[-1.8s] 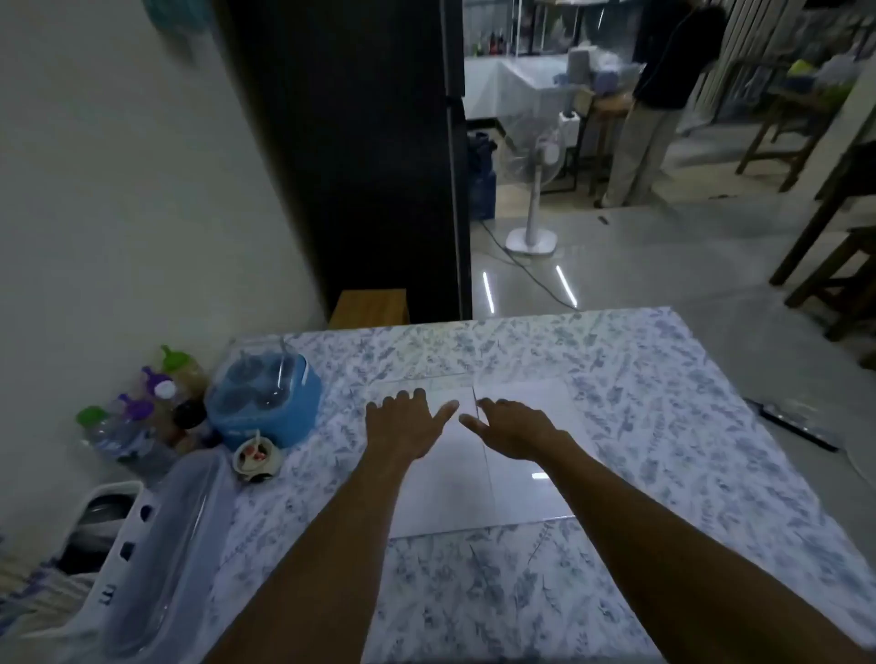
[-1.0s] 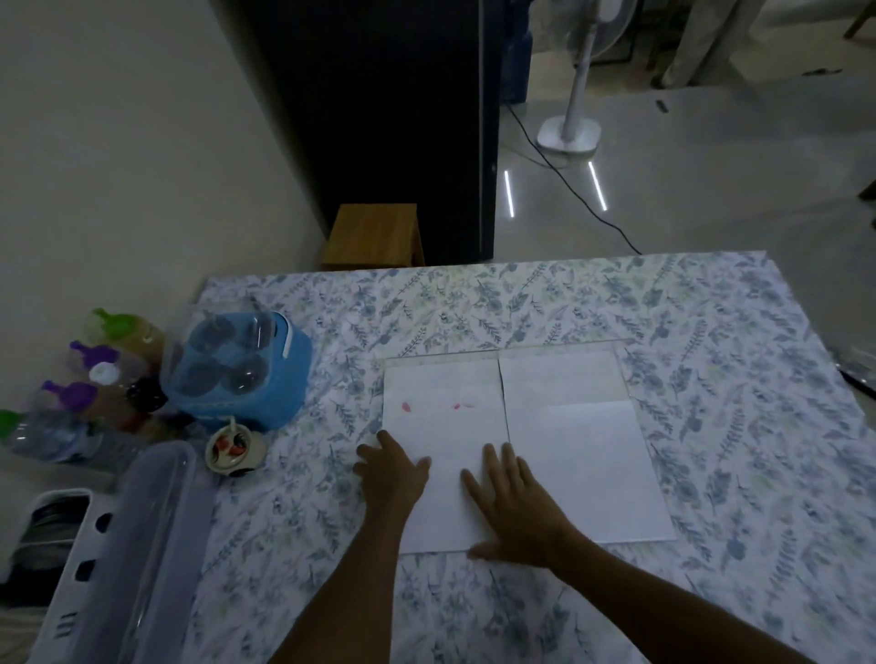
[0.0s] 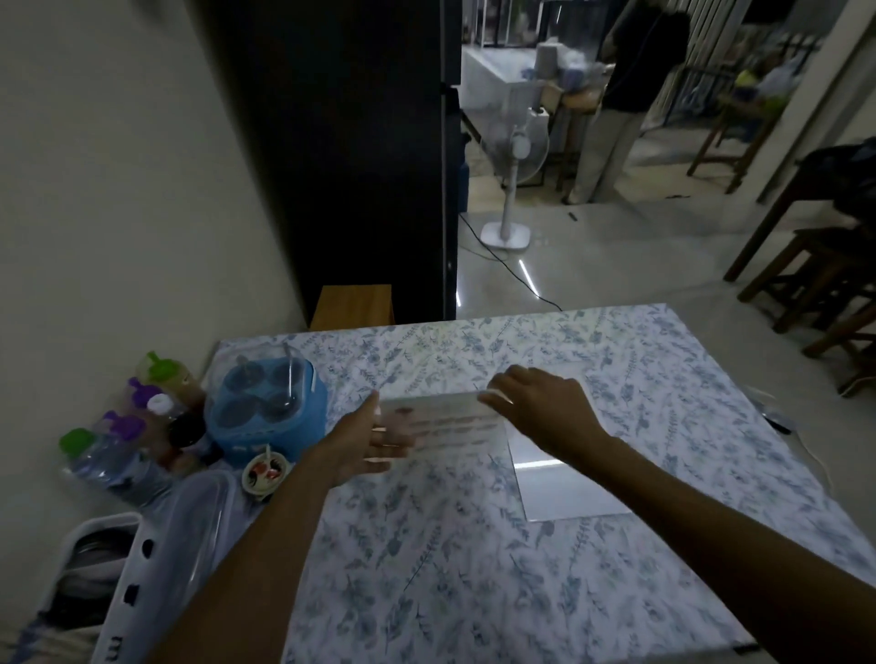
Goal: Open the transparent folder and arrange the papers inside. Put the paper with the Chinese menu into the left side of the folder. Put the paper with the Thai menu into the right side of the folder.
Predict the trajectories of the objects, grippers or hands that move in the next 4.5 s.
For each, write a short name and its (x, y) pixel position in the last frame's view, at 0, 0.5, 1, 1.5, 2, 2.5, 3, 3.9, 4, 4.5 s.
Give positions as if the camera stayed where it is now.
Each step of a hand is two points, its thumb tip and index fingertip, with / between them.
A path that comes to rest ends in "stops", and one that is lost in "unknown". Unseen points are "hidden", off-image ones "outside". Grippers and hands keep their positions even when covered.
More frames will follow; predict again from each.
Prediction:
Chinese menu in clear holder: (442, 427) (437, 408) (439, 403) stops
Thai menu in clear holder: (564, 459) (564, 459) (564, 459) (564, 459) (564, 459) (564, 459) (561, 439) (599, 463) (611, 465) (633, 415)
left hand: (377, 391)/(407, 427) (392, 369)/(384, 375) (394, 362)/(380, 362) (396, 361)/(381, 356) (425, 384)/(396, 377) (562, 440)/(534, 438) (573, 483)/(541, 482) (598, 481)/(557, 473) (609, 477)/(566, 466) (624, 394)/(574, 381)
right hand: (486, 397)/(498, 395) (470, 381)/(469, 335) (458, 357)/(466, 323) (459, 354)/(465, 318) (532, 381)/(555, 336) (627, 446)/(639, 412) (628, 489)/(638, 464) (692, 485)/(706, 480) (706, 482)/(720, 476) (734, 387)/(724, 380)

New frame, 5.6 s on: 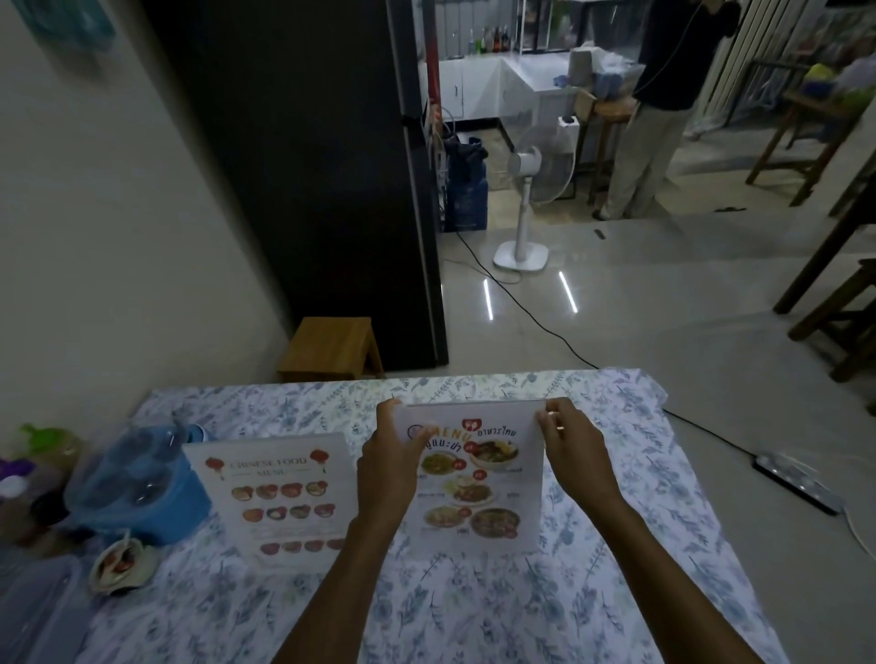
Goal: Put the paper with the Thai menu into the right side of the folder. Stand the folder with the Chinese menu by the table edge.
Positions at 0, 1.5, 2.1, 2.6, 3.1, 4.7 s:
Chinese menu in clear holder: (285, 509) (285, 509) (284, 505) (276, 494) (243, 394) (125, 354)
left hand: (430, 418)/(400, 401) (283, 490)/(255, 448) (225, 517)/(197, 492) (225, 489)/(212, 485) (193, 383)/(188, 371) (111, 362)/(111, 357)
right hand: (544, 410)/(540, 419) (405, 510)/(420, 494) (338, 516)/(356, 488) (341, 493)/(340, 504) (291, 400)/(294, 402) (173, 350)/(178, 351)

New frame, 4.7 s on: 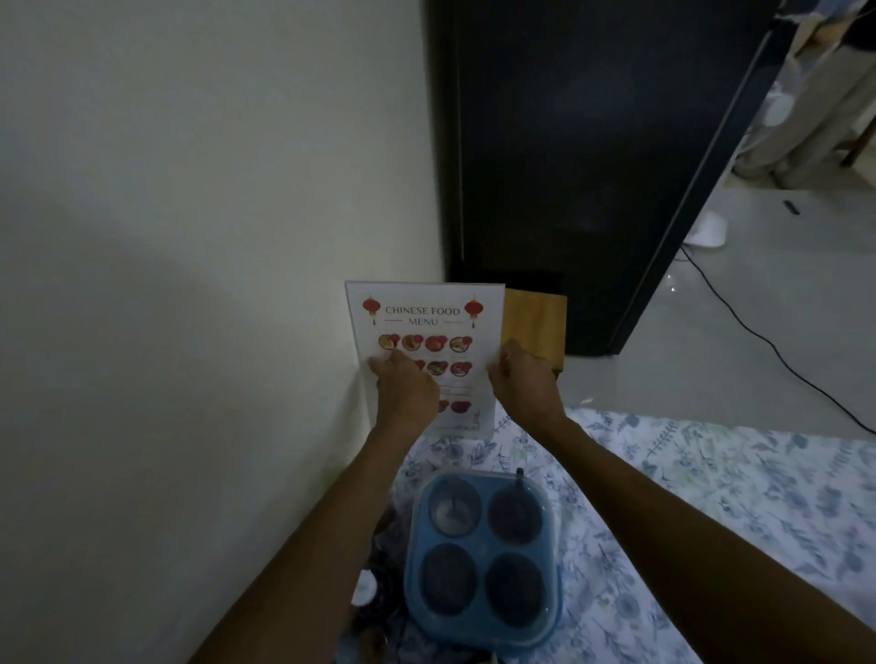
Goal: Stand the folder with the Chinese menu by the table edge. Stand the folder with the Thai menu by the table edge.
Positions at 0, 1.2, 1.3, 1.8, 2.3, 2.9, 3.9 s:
Chinese menu in clear holder: (428, 363) (440, 376) (440, 376) (440, 376) hidden hidden hidden
left hand: (419, 375)/(407, 363) outside outside outside outside outside outside
right hand: (494, 364)/(499, 367) outside outside outside outside outside outside

